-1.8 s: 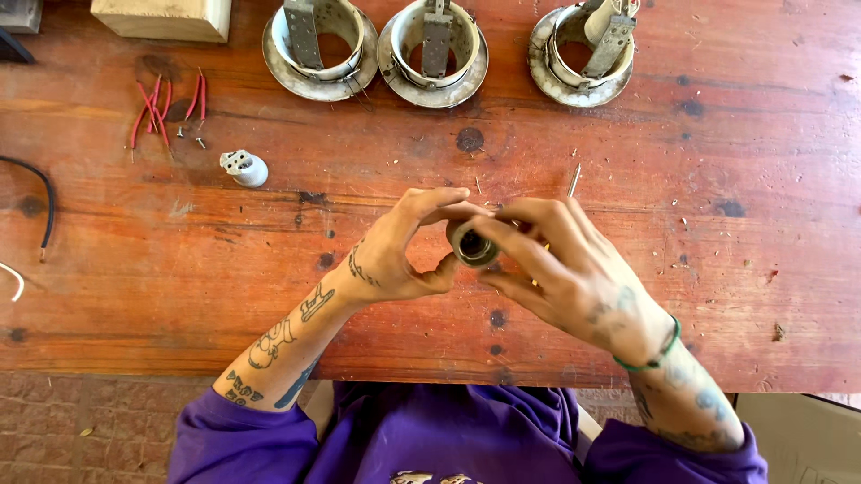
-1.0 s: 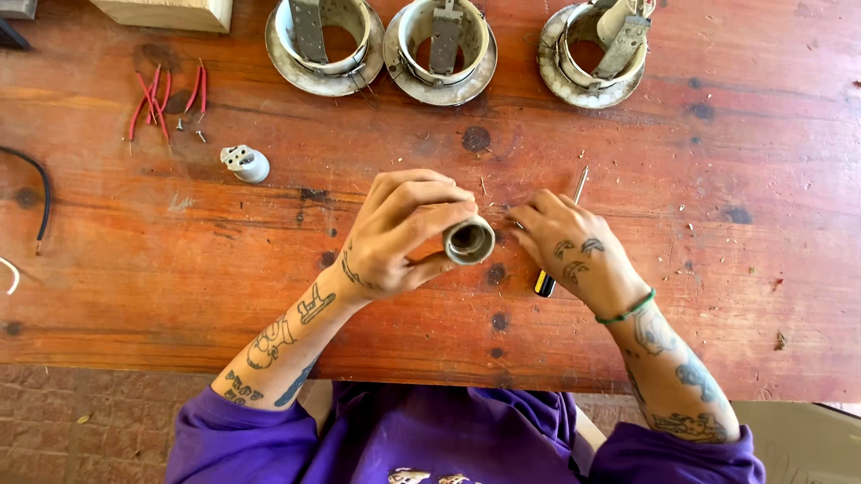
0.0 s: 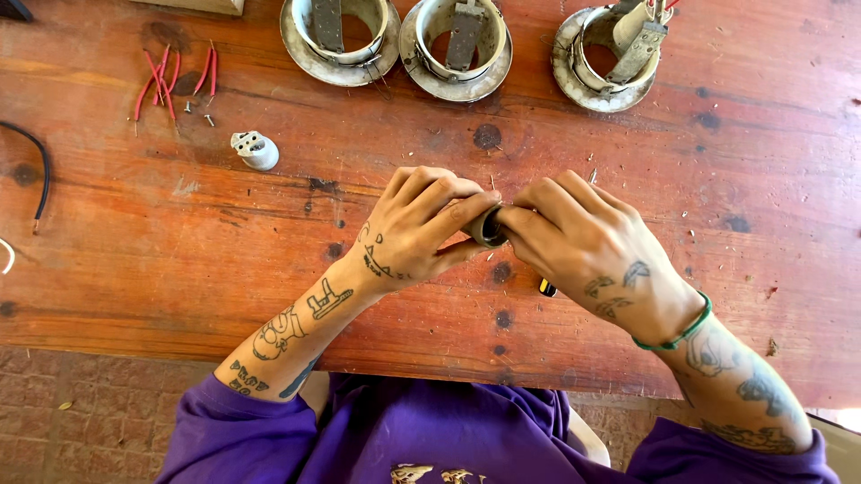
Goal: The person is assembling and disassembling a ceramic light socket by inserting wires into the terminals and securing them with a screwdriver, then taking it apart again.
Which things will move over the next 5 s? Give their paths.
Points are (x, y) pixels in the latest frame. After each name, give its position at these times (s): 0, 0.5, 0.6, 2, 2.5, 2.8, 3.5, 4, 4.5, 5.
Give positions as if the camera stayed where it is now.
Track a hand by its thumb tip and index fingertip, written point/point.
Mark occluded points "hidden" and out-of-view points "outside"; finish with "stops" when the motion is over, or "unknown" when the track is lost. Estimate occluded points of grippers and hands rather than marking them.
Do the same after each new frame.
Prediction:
black and yellow screwdriver: (565, 242) hidden hidden (617, 329) (588, 309) (569, 312) (554, 326) (530, 325) (546, 317) (560, 325)
left hand: (495, 240)/(492, 196) (490, 236)/(488, 189) (491, 237)/(490, 191) (491, 226)/(492, 193) (493, 218)/(495, 199) (492, 217)/(496, 197) (492, 216)/(497, 203) (488, 226)/(485, 185) (489, 210)/(496, 201) (484, 210)/(488, 192)
right hand: (509, 227)/(508, 216) (510, 205)/(513, 227) (512, 206)/(515, 230) (682, 411)/(735, 388) (632, 383)/(674, 359) (593, 390)/(629, 371) (560, 393)/(577, 389) (533, 416)/(537, 392) (548, 386)/(565, 378) (582, 417)/(590, 388)

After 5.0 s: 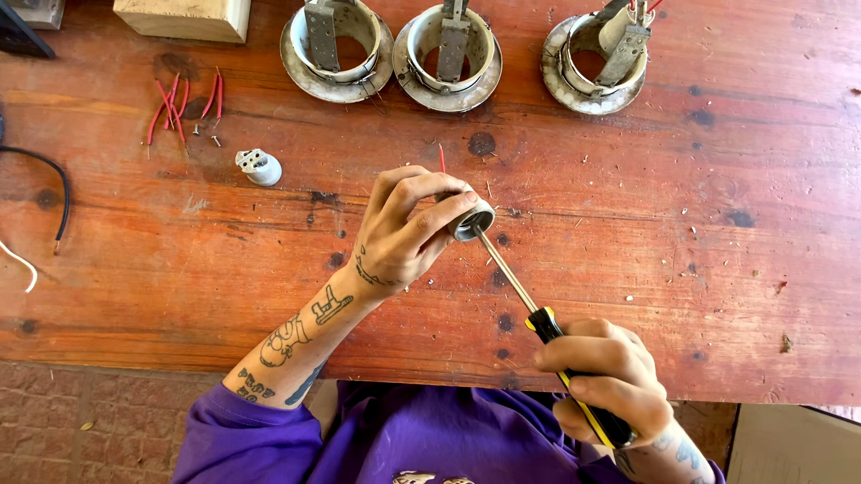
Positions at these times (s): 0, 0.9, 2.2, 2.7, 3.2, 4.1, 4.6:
ceramic light socket with red wires: (471, 219) (465, 210) (455, 210) stops
black and yellow screwdriver: (542, 323) (517, 336) (551, 228) stops
left hand: (469, 216)/(470, 198) (464, 205)/(461, 184) (458, 208)/(458, 185) (467, 217)/(462, 190) (458, 215)/(461, 194) (455, 217)/(461, 200) (452, 214)/(459, 204)
right hand: (569, 415)/(576, 385) (519, 425)/(538, 409) (456, 248)/(461, 211) (466, 243)/(471, 219) (459, 238)/(479, 228) (456, 245)/(472, 231) (464, 246)/(475, 229)

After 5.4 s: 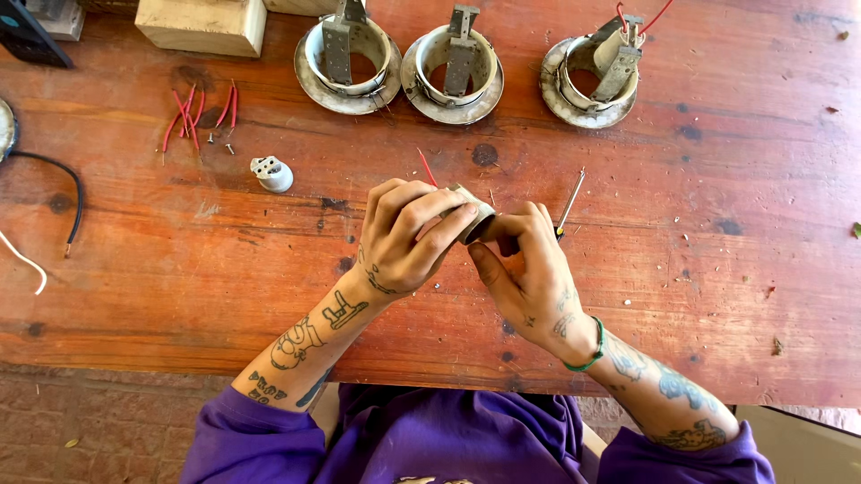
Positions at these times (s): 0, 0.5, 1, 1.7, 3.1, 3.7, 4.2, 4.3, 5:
ceramic light socket with red wires: (474, 218) (462, 206) (455, 211) (470, 214) (470, 209) (473, 213) (478, 207) stops
left hand: (468, 216)/(474, 206) (465, 205)/(458, 181) (462, 210)/(454, 184) (473, 222)/(474, 189) (475, 227)/(474, 185) stops
right hand: (476, 244)/(486, 237) (487, 267)/(478, 255) (527, 206)/(515, 201) (502, 179)/(509, 169) (502, 205)/(502, 208) (494, 198)/(499, 217) (512, 223)/(503, 214) (509, 223)/(493, 214) (563, 289)/(528, 257)

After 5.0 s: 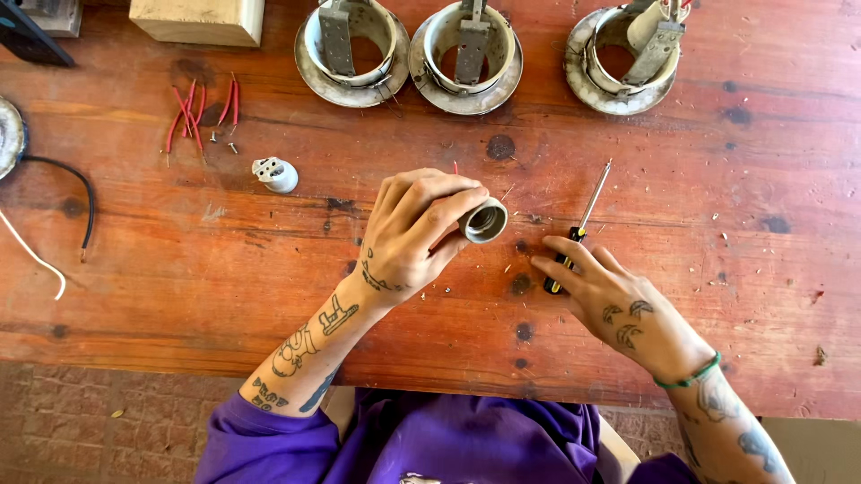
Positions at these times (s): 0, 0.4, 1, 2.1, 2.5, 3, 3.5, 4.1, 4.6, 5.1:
ceramic light socket with red wires: (483, 219) (485, 222) (489, 228) (487, 225) (485, 219) (473, 226) (514, 264) (482, 221) (488, 181) (701, 109)
black and yellow screwdriver: (579, 231) (657, 285) (570, 301) (542, 272) (549, 223) (614, 225) (587, 238) (580, 239) stops
left hand: (480, 218)/(479, 190) (480, 219)/(481, 198) (490, 228)/(487, 200) (487, 228)/(486, 198) (493, 235)/(484, 194) (481, 240)/(475, 198) (518, 287)/(517, 235) (487, 238)/(457, 194) (482, 216)/(451, 172) (514, 131)/(528, 71)
right hand: (578, 294)/(541, 261) (713, 337)/(750, 343) (613, 387)/(639, 358) (562, 341)/(578, 318) (567, 253)/(571, 228) (615, 273)/(602, 258) (581, 301)/(554, 279) (485, 264)/(488, 189) (481, 210)/(476, 154) (675, 142)/(700, 72)

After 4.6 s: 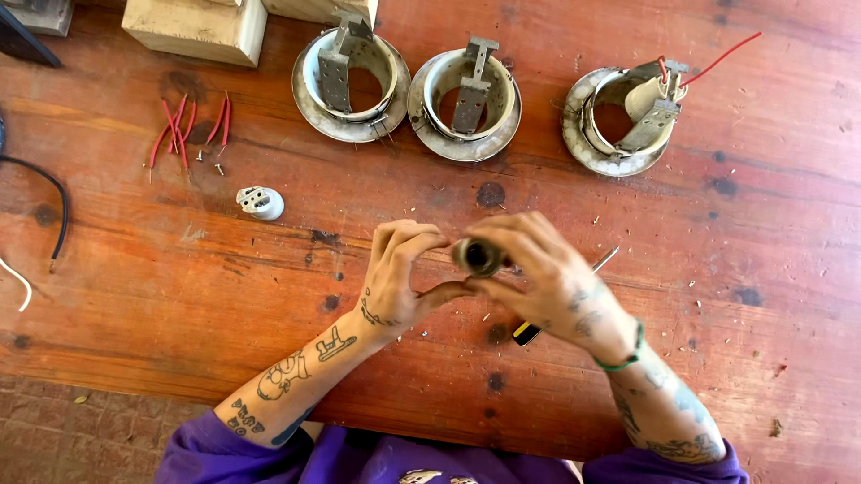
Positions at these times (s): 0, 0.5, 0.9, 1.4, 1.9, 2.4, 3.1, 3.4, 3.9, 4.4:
ceramic light socket with red wires: (479, 255) (693, 222) (723, 222) (734, 257) (648, 206) (620, 193) hidden hidden hidden hidden
round recessed light housing with metal bracket: (464, 105) (464, 105) (483, 94) (488, 161) (501, 125) (526, 137) (539, 152) (555, 158) (553, 153) (555, 161)
left hand: (470, 281)/(443, 237) (511, 186)/(531, 133) (499, 91)/(512, 78) (422, 165)/(429, 184) (424, 139)/(467, 128) (457, 154)/(489, 134) (464, 149)/(491, 146) (468, 157)/(496, 152) (470, 162)/(500, 158) (475, 170)/(505, 165)
right hand: (470, 281)/(470, 230) (665, 247)/(696, 187) (693, 253)/(729, 188) (713, 280)/(764, 217) (639, 233)/(703, 173) (588, 211)/(628, 159) (556, 212)/(575, 206) (566, 204)/(576, 198) (560, 211)/(557, 202) (545, 216)/(542, 205)

